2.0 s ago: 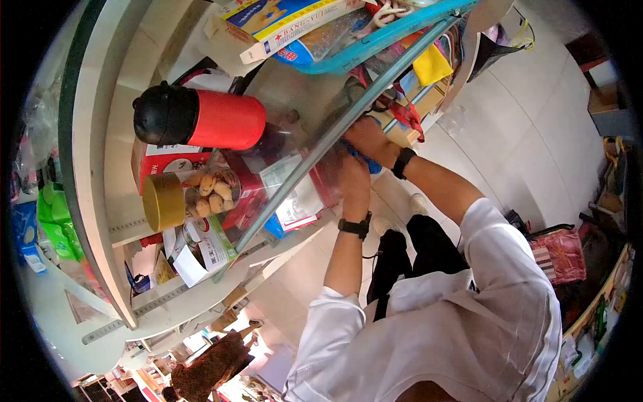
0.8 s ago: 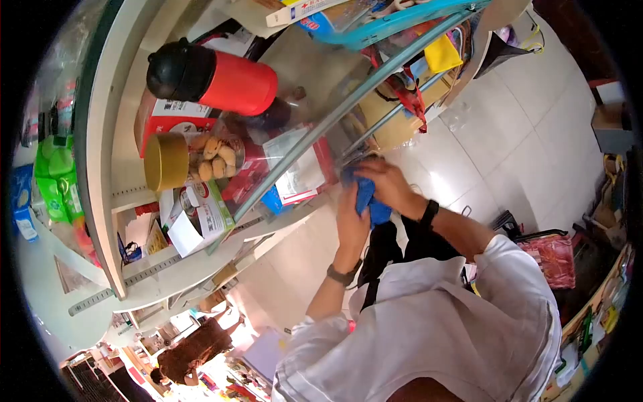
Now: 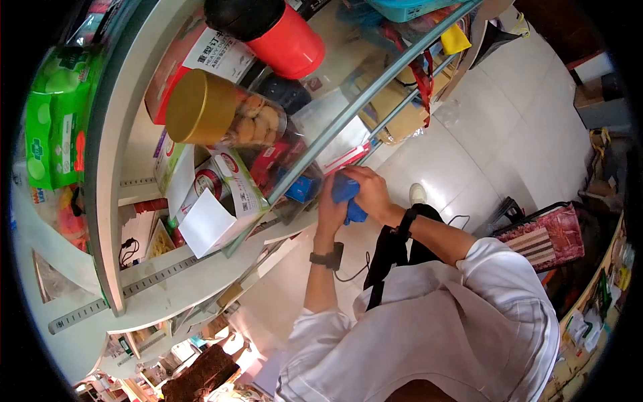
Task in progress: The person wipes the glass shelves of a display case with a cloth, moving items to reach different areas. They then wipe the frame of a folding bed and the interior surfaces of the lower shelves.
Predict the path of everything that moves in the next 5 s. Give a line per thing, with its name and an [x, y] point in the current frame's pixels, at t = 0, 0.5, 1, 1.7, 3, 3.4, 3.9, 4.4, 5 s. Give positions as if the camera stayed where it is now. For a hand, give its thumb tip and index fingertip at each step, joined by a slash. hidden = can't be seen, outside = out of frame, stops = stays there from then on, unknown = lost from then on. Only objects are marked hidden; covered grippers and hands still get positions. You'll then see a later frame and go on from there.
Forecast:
blue cloth: [348, 195] [360, 173] [364, 127] [369, 107] [354, 128] [360, 156] [381, 142] [289, 229] [346, 155]
small blue box: [299, 189] [299, 189] [299, 189] [299, 189] [299, 189] [299, 189] [299, 189] [299, 189] [331, 109]
stack of red and white packets: [335, 136] [347, 93] [354, 55] stops
left hand: [346, 192]/[333, 167] [356, 163]/[351, 134] [351, 113]/[340, 100] [365, 104]/[350, 83] [355, 140]/[343, 120] [357, 154]/[346, 137] [378, 150]/[371, 129] [294, 234]/[279, 221] [340, 156]/[327, 134]
right hand: [355, 188]/[344, 171] [369, 157]/[359, 142] [357, 107]/[353, 98] [363, 95]/[356, 82] [359, 119]/[350, 110] [362, 141]/[351, 135] [388, 138]/[376, 125] [295, 224]/[280, 204] [349, 151]/[341, 129]

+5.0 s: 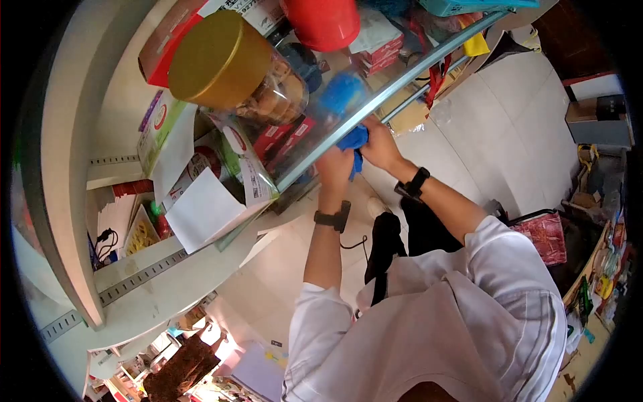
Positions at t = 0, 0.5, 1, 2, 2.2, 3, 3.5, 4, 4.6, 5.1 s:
blue cloth: [353, 144] [365, 114] [345, 150] [304, 173] [344, 146] [382, 102] [380, 156] [401, 36] [369, 73] [387, 104]
small blue box: [342, 93] [339, 68] stops
left hand: [345, 144]/[334, 119] [362, 101]/[356, 83] [342, 156]/[324, 131] [306, 176]/[292, 157] [336, 158]/[334, 133] [384, 107]/[380, 88] [376, 164]/[372, 143] [401, 87]/[397, 29] [384, 119]/[368, 64] [391, 148]/[387, 98]
right hand: [357, 139]/[351, 115] [367, 105]/[365, 89] [341, 127]/[328, 119] [309, 161]/[301, 153] [353, 145]/[343, 134] [394, 94]/[386, 87] [392, 147]/[381, 140] [421, 38]/[394, 14] [402, 77]/[372, 52] [423, 113]/[394, 87]

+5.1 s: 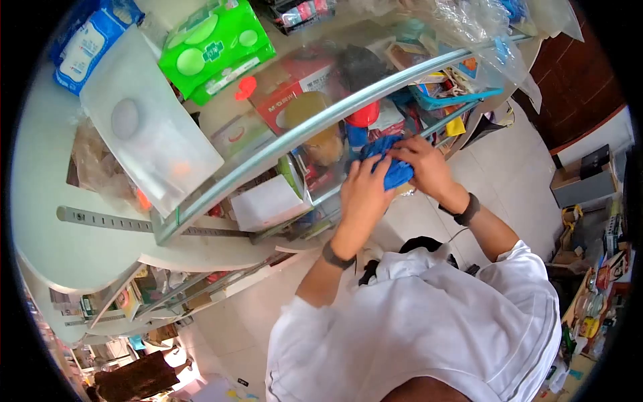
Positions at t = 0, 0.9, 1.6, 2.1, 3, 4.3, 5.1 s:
blue cloth: [388, 162] [334, 62] [364, 115] [384, 54] [400, 116] [336, 73] [358, 74]
left hand: [387, 186]/[388, 158] [299, 120]/[330, 17] [324, 161]/[351, 95] [350, 69]/[371, 36] [353, 160]/[405, 95] [311, 89]/[338, 29] [342, 91]/[362, 32]
right hand: [407, 170]/[393, 152] [368, 43]/outside [394, 100]/[354, 78] [407, 49]/[380, 26] [417, 118]/[396, 77] [357, 42]/[332, 12] [378, 54]/[371, 37]

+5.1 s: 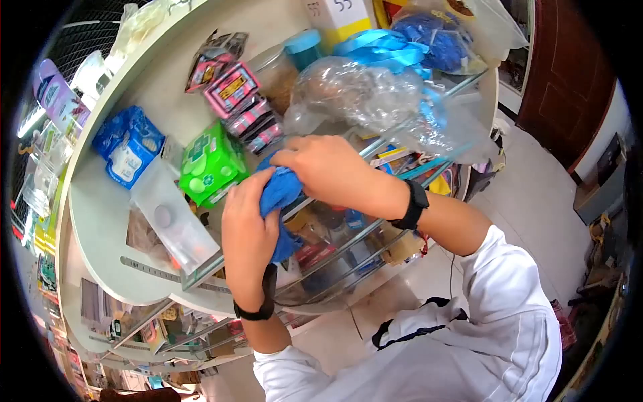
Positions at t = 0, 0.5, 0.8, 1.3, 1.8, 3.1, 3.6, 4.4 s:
blue cloth: [279, 196] [293, 210] [297, 200] [296, 264] [215, 340] [183, 333] stops
left hand: [271, 208]/[271, 173] [279, 240]/[285, 207] [283, 213]/[285, 174] [294, 281]/[295, 267] [219, 346]/[213, 342] [182, 332]/[175, 316] [177, 334]/[166, 319] [178, 332]/[175, 324]
right hand: [298, 175]/[288, 166] [311, 206]/[294, 188] [315, 189]/[310, 169] [313, 259]/[288, 245] [222, 345]/[204, 337] [188, 330]/[179, 323] [180, 324]/[171, 318] [190, 329]/[179, 321]

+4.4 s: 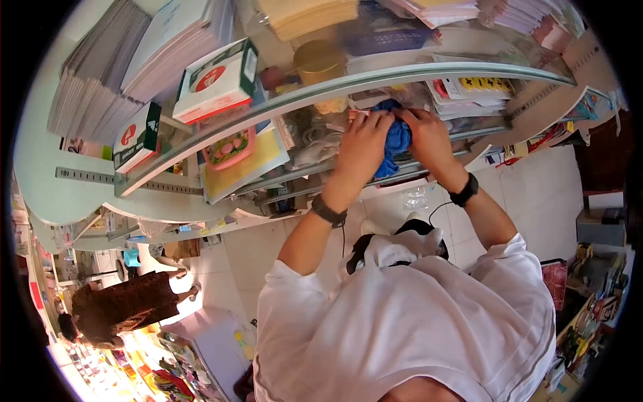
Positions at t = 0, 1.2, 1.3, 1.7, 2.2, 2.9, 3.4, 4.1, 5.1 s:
blue cloth: [393, 135] [331, 142] [350, 137] [336, 166] [351, 156] [391, 164] [487, 145] [446, 157] [361, 205]
left hand: [379, 135]/[390, 116] [322, 155]/[322, 129] [336, 151]/[339, 126] [322, 182]/[329, 156] [333, 170]/[344, 144] [387, 173]/[385, 151] [477, 156]/[486, 134] [442, 169]/[446, 147] [363, 218]/[349, 192]
right hand: [407, 133]/[397, 112] [345, 140]/[330, 124] [360, 137]/[350, 123] [353, 169]/[336, 153] [362, 162]/[355, 143] [404, 171]/[398, 158] [491, 152]/[493, 134] [456, 162]/[452, 144] [368, 205]/[370, 191]

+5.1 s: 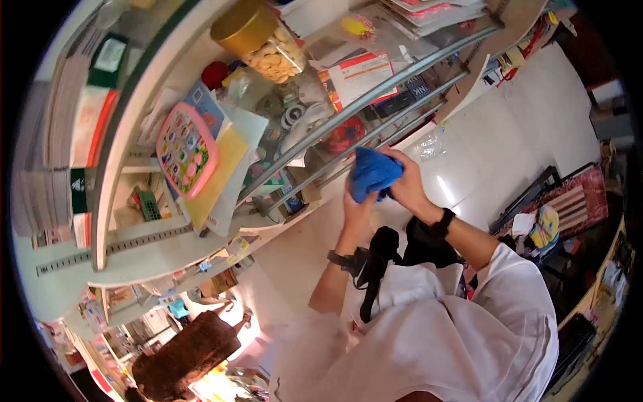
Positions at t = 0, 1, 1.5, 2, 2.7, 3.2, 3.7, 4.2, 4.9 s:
blue cloth: [373, 173] [360, 158] [380, 117] [355, 158] [387, 132] [341, 144] [365, 136] [361, 133] [354, 119]
left hand: [380, 187]/[354, 163] [349, 172]/[345, 159] [376, 131]/[368, 117] [350, 168]/[343, 157] [381, 141]/[375, 130] [341, 151]/[330, 140] [357, 146]/[349, 132] [353, 148]/[346, 133] [347, 120]/[334, 106]
right hand: [380, 169]/[376, 153] [372, 157]/[360, 151] [392, 116]/[381, 107] [368, 157]/[358, 150] [398, 129]/[390, 122] [354, 137]/[346, 132] [372, 125]/[364, 122] [369, 124]/[361, 121] [365, 101]/[358, 98]

